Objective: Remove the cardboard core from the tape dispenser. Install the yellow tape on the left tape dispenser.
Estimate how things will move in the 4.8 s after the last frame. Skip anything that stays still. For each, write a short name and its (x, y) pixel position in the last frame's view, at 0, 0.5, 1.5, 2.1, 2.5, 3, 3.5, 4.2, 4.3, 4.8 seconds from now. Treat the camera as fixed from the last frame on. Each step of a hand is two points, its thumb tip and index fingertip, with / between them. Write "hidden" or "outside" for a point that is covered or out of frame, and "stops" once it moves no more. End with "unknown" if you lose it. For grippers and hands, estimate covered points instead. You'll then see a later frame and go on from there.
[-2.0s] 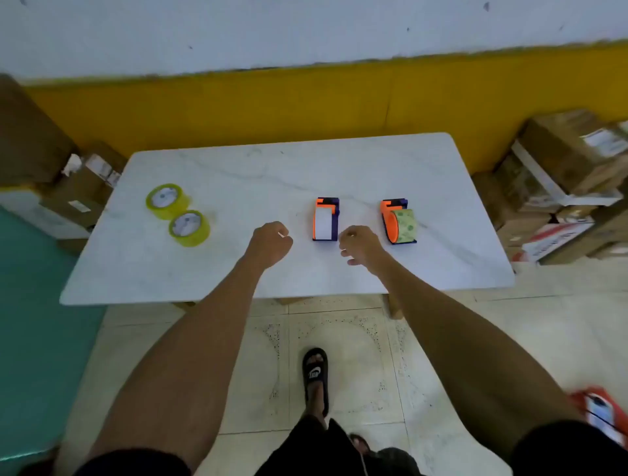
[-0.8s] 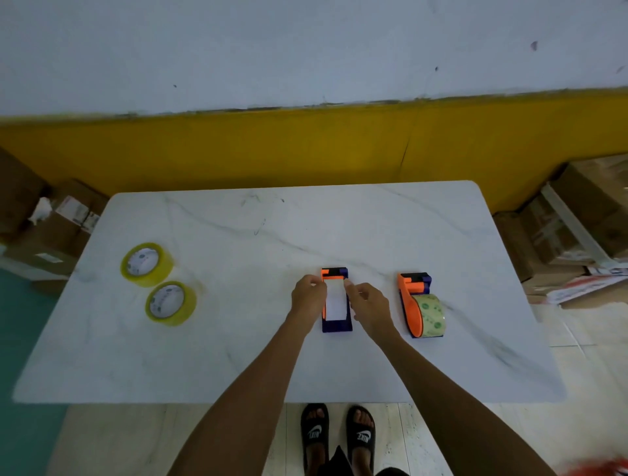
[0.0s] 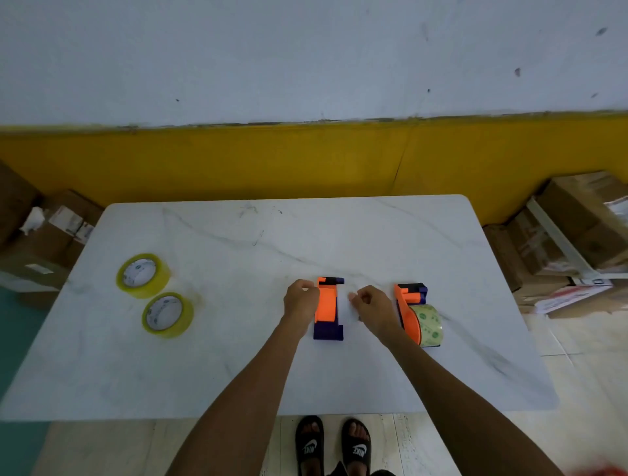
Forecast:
white cardboard tape core: (348, 305) (366, 292) (295, 251) (229, 257) (225, 267) stops
yellow tape roll: (168, 314) (168, 314) (168, 314) (168, 314) (168, 310) (169, 295) (193, 218) (354, 280) (363, 292) (349, 311)
left hand: (313, 293)/(317, 285) (313, 327)/(321, 322) (172, 269)/(180, 271) (137, 293)/(143, 298) (176, 310)/(169, 318) (170, 302)/(168, 303) (189, 210)/(191, 208) (326, 284)/(331, 294) (319, 304)/(327, 310) (318, 322)/(317, 318)
right hand: (352, 292)/(357, 304) (374, 280)/(373, 293) (297, 229)/(296, 242) (216, 264)/(224, 270) (217, 283)/(222, 280) (220, 255)/(224, 256) (194, 206)/(196, 220) (363, 278)/(361, 297) (372, 290)/(372, 308) (357, 312)/(358, 329)

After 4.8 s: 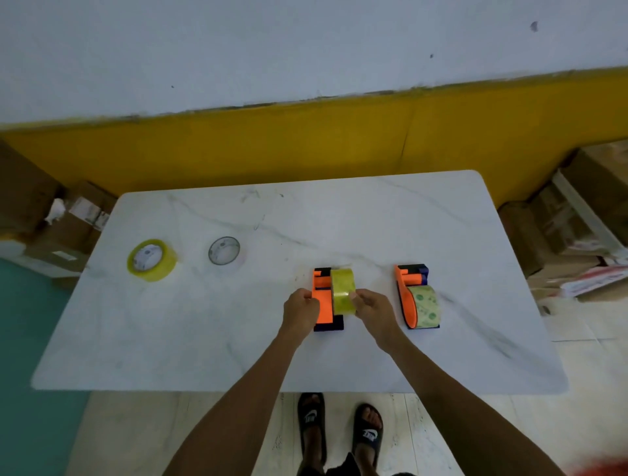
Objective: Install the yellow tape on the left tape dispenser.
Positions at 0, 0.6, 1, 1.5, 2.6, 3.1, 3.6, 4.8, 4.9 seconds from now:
yellow tape roll: (343, 292) (330, 304) (330, 308) stops
left hand: (310, 303)/(312, 299) (324, 292)/(324, 297) (324, 292)/(319, 309) (327, 290)/(312, 305) (326, 282)/(315, 305) (321, 284)/(317, 306) (315, 282)/(316, 305) (327, 291)/(316, 308) (327, 293)/(317, 310)
right hand: (349, 293)/(351, 310) (337, 304)/(336, 311) (344, 281)/(342, 300) (339, 281)/(337, 286) (326, 279)/(336, 267) (330, 272)/(336, 270) (323, 282)/(334, 273) (330, 282)/(336, 276) (334, 283)/(339, 280)

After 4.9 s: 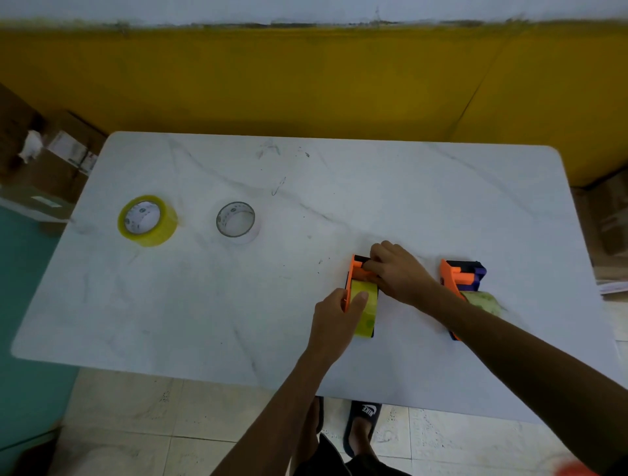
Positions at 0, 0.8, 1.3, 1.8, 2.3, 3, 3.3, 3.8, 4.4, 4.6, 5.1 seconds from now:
orange and blue tape dispenser: (361, 281) (362, 284) (360, 283) (363, 281) (361, 277) (362, 291) (362, 289) (364, 266) (352, 271) stops
yellow tape roll: (364, 308) (362, 310) (362, 308) (364, 306) (365, 303) (359, 309) (356, 305) (351, 284) (348, 284) (352, 287) (353, 289)
left hand: (365, 292)/(351, 312) (363, 298)/(348, 315) (360, 318)/(359, 296) (363, 313)/(363, 297) (362, 283)/(351, 306) (383, 320)/(347, 307) (366, 315)/(341, 300) (369, 291)/(346, 292) (371, 288)/(343, 289) (372, 289)/(343, 286) (373, 295)/(343, 290)
right hand: (370, 275)/(375, 271) (373, 266)/(379, 271) (359, 276)/(369, 280) (362, 272)/(370, 275) (360, 265)/(373, 267) (383, 243)/(390, 248) (386, 237)/(390, 244) (375, 247)/(364, 242) (362, 248)/(351, 278) (361, 254)/(365, 286) (356, 266)/(365, 286)

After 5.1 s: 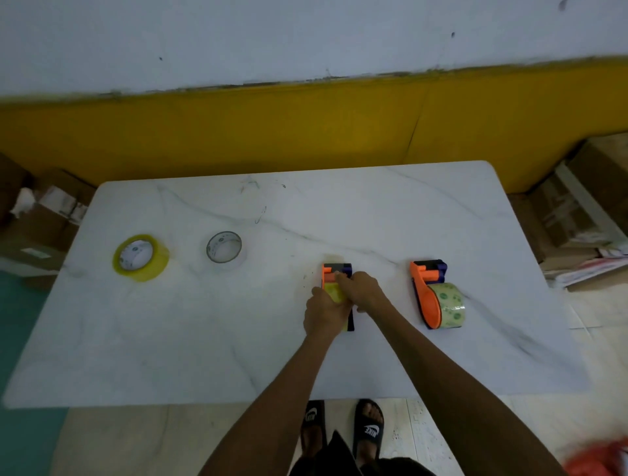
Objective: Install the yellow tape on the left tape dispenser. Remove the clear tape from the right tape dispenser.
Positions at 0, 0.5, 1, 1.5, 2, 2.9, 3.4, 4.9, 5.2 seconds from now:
clear tape roll with green-printed core: (448, 304) (448, 304) (448, 304) (447, 307) (456, 293) (481, 267) (336, 239) (186, 275) (187, 278)
left hand: (352, 295)/(327, 297) (335, 277)/(312, 266) (424, 288)/(433, 297) (437, 303)/(444, 307) (443, 284)/(452, 285) (431, 300)/(440, 305) (332, 242)/(340, 244) (190, 290)/(194, 286) (155, 269)/(154, 264)
right hand: (335, 272)/(345, 290) (401, 274)/(406, 291) (475, 280)/(469, 289) (461, 303)/(459, 309) (471, 287)/(473, 292) (501, 262)/(497, 267) (352, 241)/(358, 246) (212, 262)/(209, 267) (220, 256)/(217, 262)

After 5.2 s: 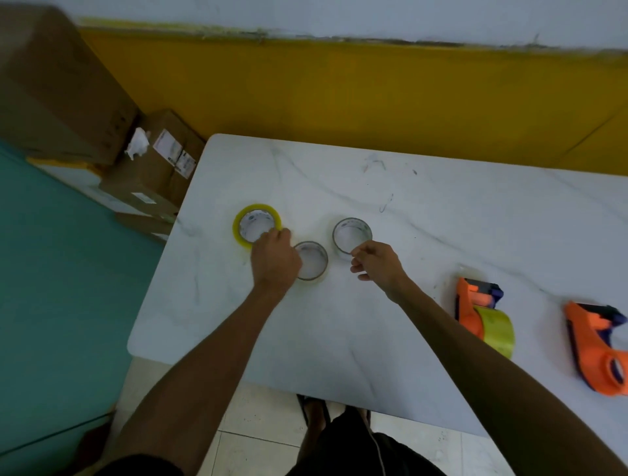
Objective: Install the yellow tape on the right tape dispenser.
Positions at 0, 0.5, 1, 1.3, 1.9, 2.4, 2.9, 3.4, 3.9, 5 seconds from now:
orange and blue tape dispenser: (596, 343) (596, 343) (596, 343) (596, 343) (596, 343) (596, 343) (596, 343) (599, 342) (605, 342) (618, 356)
yellow tape roll: (257, 227) (257, 226) (264, 220) (303, 209) (512, 292) outside outside outside outside outside
left hand: (287, 252)/(284, 245) (268, 249)/(268, 244) (272, 230)/(264, 221) (305, 214)/(303, 212) (529, 301)/(528, 305) outside outside (627, 377)/outside outside outside
right hand: (357, 251)/(352, 256) (364, 254)/(359, 259) (357, 249)/(351, 252) (349, 196)/(355, 187) (565, 268)/(558, 270) outside outside outside outside outside

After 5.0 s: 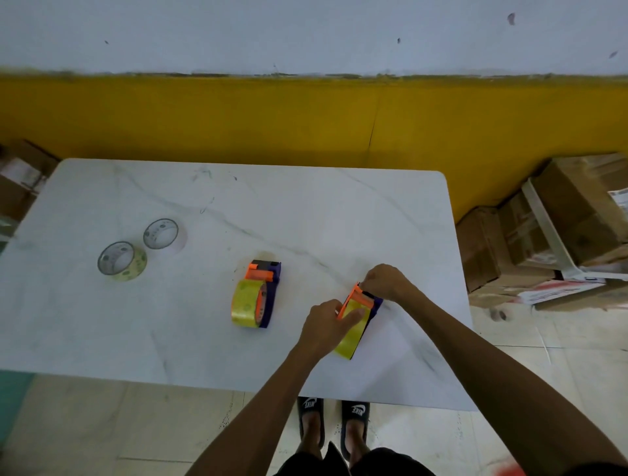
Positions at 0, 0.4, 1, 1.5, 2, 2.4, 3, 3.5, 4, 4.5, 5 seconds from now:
orange and blue tape dispenser: (359, 308) (359, 309) (357, 305) (357, 312) (354, 314) (355, 312) (355, 304) (363, 247) (353, 221) (345, 281) (341, 282)
yellow tape roll: (351, 329) (351, 329) (355, 320) (350, 323) (347, 326) (348, 322) (342, 315) (342, 264) (345, 236) (343, 285) (340, 289)
left hand: (363, 309)/(336, 323) (363, 309)/(339, 323) (378, 326)/(348, 318) (369, 342)/(334, 318) (368, 339)/(329, 321) (354, 337)/(331, 322) (344, 334)/(329, 315) (351, 282)/(323, 266) (362, 248)/(328, 244) (361, 290)/(332, 290) (360, 296)/(329, 291)
right hand: (362, 282)/(367, 291) (367, 297)/(381, 303) (367, 292)/(373, 301) (382, 284)/(382, 289) (395, 265)/(398, 272) (398, 261)/(397, 267) (396, 260)/(399, 267) (368, 234)/(354, 233) (376, 221)/(352, 223) (362, 276)/(343, 301) (358, 273)/(356, 299)

